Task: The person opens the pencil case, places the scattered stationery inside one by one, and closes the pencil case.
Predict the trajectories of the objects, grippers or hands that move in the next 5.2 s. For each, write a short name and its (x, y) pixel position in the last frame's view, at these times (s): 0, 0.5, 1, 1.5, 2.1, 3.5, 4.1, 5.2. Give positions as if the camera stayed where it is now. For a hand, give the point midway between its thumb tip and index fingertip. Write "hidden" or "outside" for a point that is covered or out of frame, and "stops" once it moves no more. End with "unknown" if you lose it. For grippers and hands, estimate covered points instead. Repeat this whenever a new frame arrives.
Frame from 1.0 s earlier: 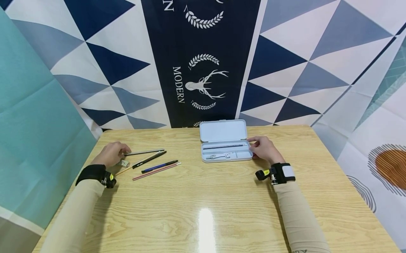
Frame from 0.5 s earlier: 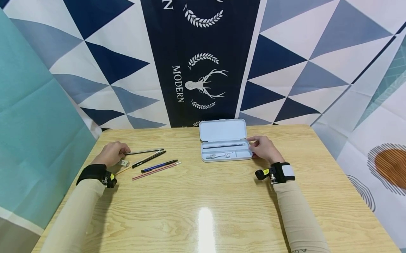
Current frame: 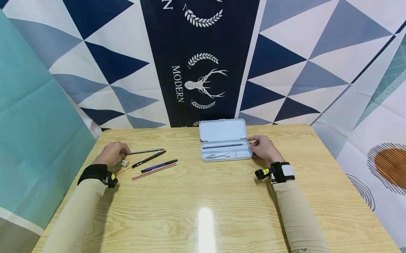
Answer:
dark pencil with a shiny stripe: (145, 151) (144, 151) (143, 150) (140, 144) (141, 144) (157, 142) (163, 141) (182, 144)
left hand: (133, 155) (132, 155) (130, 153) (127, 147) (128, 147) (144, 143) (149, 143) (167, 147)

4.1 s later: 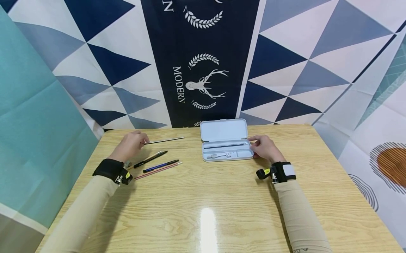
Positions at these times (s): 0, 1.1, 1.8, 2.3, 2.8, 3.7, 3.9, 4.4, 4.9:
dark pencil with a shiny stripe: (165, 141) (184, 145) (189, 144) (197, 144) (203, 143) (212, 142) (215, 141) (221, 140) (225, 142)
left hand: (151, 143) (168, 147) (175, 147) (185, 145) (192, 144) (200, 142) (203, 142) (206, 141) (211, 143)

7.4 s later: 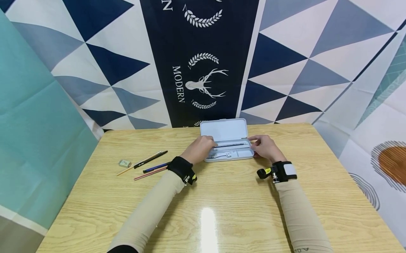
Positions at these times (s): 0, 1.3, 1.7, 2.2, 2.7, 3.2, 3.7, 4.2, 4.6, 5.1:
left hand: (221, 147) (206, 151) (198, 157) (188, 161) (180, 154) (170, 146) (159, 144) (158, 150) (157, 152) (153, 161)

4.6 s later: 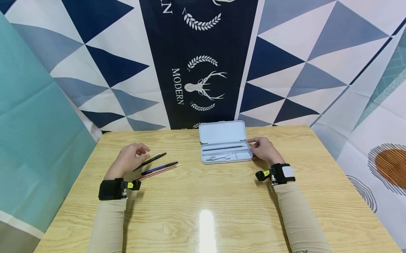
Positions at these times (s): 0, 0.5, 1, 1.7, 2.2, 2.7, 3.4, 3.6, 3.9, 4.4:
black pen: (150, 161) (150, 161) (150, 158) (151, 157) (150, 157) (150, 159) (152, 153) (152, 150) (155, 145) (155, 134)
left hand: (156, 154) (152, 163) (150, 166) (149, 166) (148, 166) (149, 165) (150, 161) (151, 158) (153, 153) (152, 143)

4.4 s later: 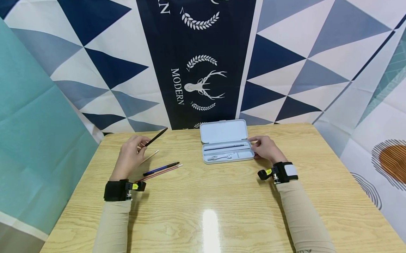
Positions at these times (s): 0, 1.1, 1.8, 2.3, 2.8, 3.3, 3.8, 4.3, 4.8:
black pen: (154, 139) (153, 138) (159, 138) (169, 140) (177, 141) (185, 142) (194, 142) (205, 142) (213, 142)
left hand: (154, 144) (153, 142) (158, 142) (167, 143) (176, 144) (185, 145) (195, 144) (204, 143) (212, 144)

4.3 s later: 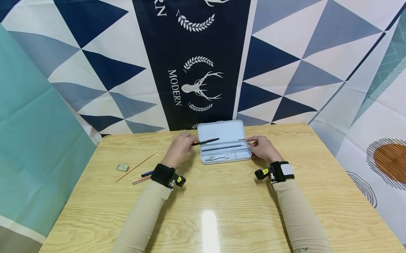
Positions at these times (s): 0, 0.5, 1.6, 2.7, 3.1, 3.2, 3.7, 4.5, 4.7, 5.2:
black pen: (202, 143) (211, 142) (220, 144) (222, 150) stops
left hand: (202, 143) (209, 144) (220, 145) (220, 149) (219, 149) (219, 149) (220, 149) (222, 146) (221, 145) (222, 141)

